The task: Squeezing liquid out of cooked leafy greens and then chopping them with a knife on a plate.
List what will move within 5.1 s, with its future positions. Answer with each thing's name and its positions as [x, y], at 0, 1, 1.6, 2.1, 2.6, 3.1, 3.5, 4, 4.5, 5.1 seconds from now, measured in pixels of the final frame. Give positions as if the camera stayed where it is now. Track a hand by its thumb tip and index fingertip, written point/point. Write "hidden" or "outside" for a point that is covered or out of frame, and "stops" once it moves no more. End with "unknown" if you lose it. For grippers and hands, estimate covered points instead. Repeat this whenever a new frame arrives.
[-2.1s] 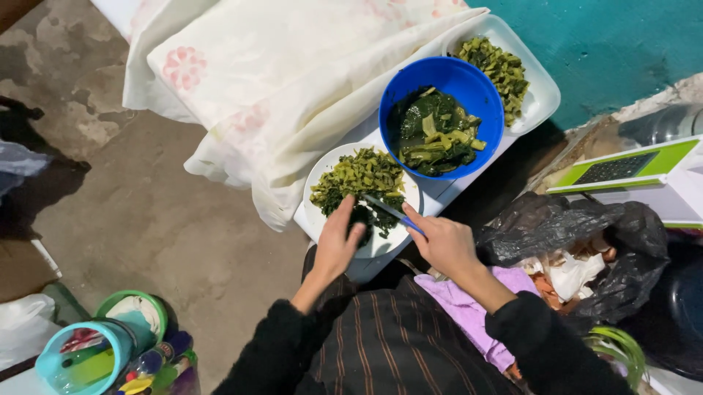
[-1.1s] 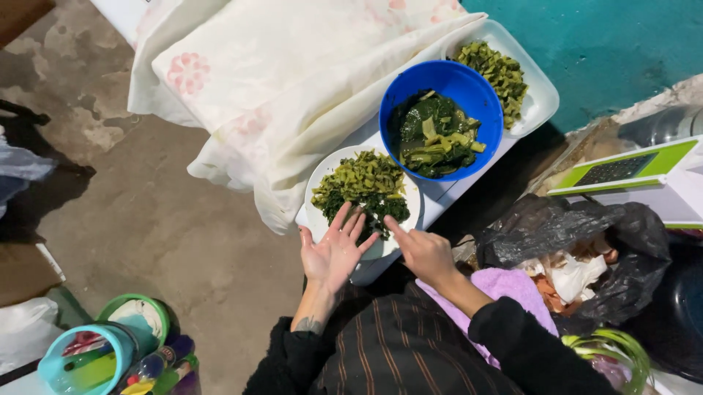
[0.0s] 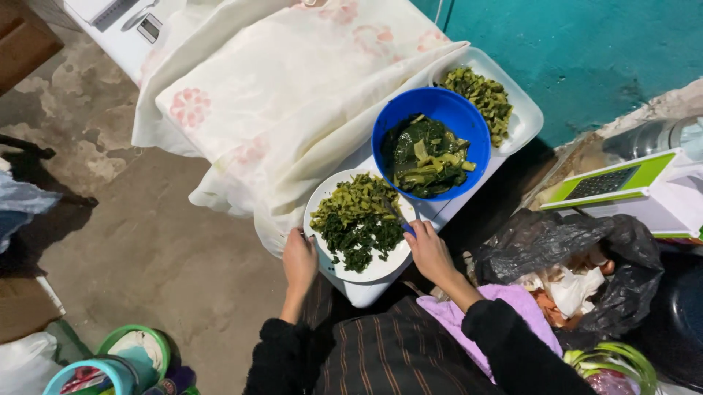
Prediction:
white round plate: [360, 225] [268, 194] [365, 118] [473, 67] [480, 61] [479, 63] [485, 64] [492, 66] [494, 59] [489, 63]
blue-handled knife: [404, 224] [418, 187] [496, 128] [493, 106] [510, 88] [519, 80] [513, 68] [487, 72] [502, 75] [505, 73]
pile of chopped greens: [357, 221] [269, 185] [364, 108] [474, 61] [482, 46] [487, 41] [505, 25] [516, 37] [510, 36] [510, 36]
blue plastic bowl: [432, 144] [439, 136] [441, 127] stops
left hand: [312, 237]/[302, 232] [233, 252]/[240, 238] [320, 163]/[309, 147] [433, 78]/[415, 71] [444, 58]/[418, 52] [446, 44]/[421, 51] [449, 46]/[429, 51] [466, 46]/[446, 50] [462, 32]/[441, 42] [454, 31]/[433, 44]
right hand: [407, 235]/[412, 226] [422, 199]/[429, 188] [493, 153]/[498, 136] [504, 119]/[499, 101] [516, 100]/[515, 84] [526, 91]/[523, 76] [524, 80]/[520, 64] [497, 92]/[492, 71] [507, 87]/[505, 72] [509, 86]/[506, 69]

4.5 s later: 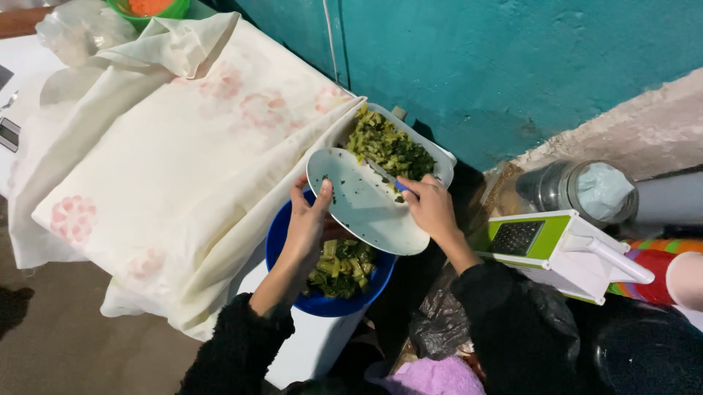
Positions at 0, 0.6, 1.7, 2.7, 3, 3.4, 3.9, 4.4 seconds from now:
white round plate: [368, 202] [361, 211] [337, 205] [268, 243] [239, 299] [233, 341] [268, 340] [281, 326]
blue-handled knife: [395, 182] [395, 187] [421, 188] [415, 187] [421, 187] [426, 212] [267, 363] [274, 358]
pile of chopped greens: [393, 151] [393, 151] [393, 151] [391, 167] [389, 168] [395, 160] stops
left hand: [325, 181]/[315, 174] [313, 189]/[305, 182] [280, 192]/[275, 183] [197, 270]/[189, 245] [164, 351]/[162, 320] [158, 391]/[161, 363] [214, 377]/[210, 353] [235, 358]/[227, 337]
right hand: [404, 194]/[399, 177] [403, 198]/[396, 180] [433, 204]/[425, 186] [424, 205]/[414, 189] [427, 190]/[413, 177] [442, 223]/[434, 207] [290, 362]/[279, 342] [309, 339]/[306, 324]

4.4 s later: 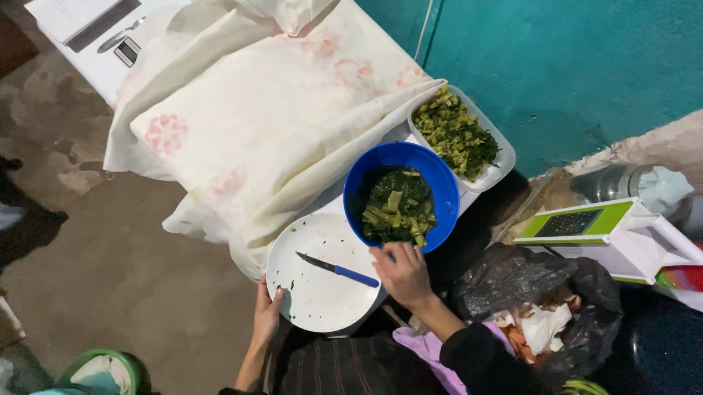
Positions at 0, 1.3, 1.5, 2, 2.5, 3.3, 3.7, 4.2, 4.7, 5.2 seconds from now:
white round plate: [324, 272] [364, 261] stops
clump of whole cooked leafy greens: [399, 210] [402, 183] [409, 176] [421, 170] [414, 169] [428, 169] [423, 166] [423, 174] [429, 167] [427, 162]
left hand: [281, 288]/[273, 271] [364, 208]/[356, 178] [373, 182]/[370, 166] [386, 179]/[409, 165] [399, 158]/[403, 161] [428, 154]/[420, 162] [432, 163]/[394, 160] [445, 169]/[437, 157] [441, 164]/[433, 151] [432, 142]/[418, 140]
right hand: [374, 264]/[374, 250] [408, 186]/[401, 164] [417, 173]/[414, 148] [425, 169]/[433, 146] [424, 168]/[421, 160] [432, 163]/[422, 170] [436, 157]/[423, 160] [427, 164]/[412, 170] [438, 147]/[420, 151] [446, 161]/[424, 161]

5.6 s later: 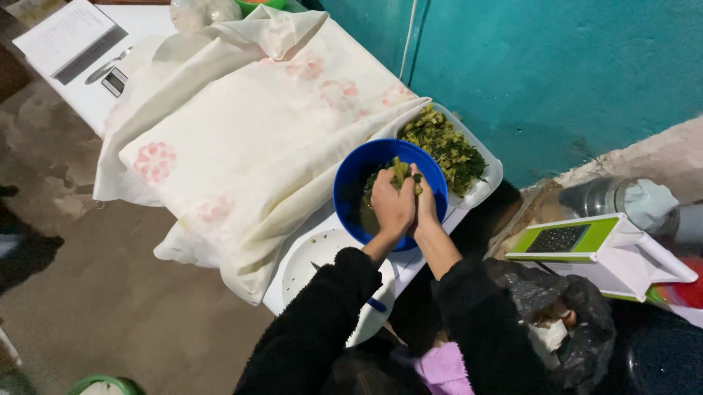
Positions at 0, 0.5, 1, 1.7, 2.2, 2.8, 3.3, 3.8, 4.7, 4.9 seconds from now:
clump of whole cooked leafy greens: [404, 187] [406, 190] [411, 207] [413, 188] [414, 197] stops
left hand: [411, 176]/[403, 175] [422, 186]/[410, 156] [432, 233]/[428, 209] [421, 166]/[416, 167] [433, 206]/[434, 188] [422, 193]/[417, 189] [419, 200]/[415, 189] [417, 197]/[412, 191] [419, 203]/[413, 192] [418, 204]/[414, 192]
right hand: [417, 167]/[403, 171] [413, 179]/[397, 180] [406, 182]/[386, 179] [429, 174]/[410, 171] [400, 195]/[400, 184] [396, 196]/[395, 184] [393, 199]/[393, 183] [395, 195]/[396, 187] [399, 192]/[397, 177] [400, 192]/[398, 177]

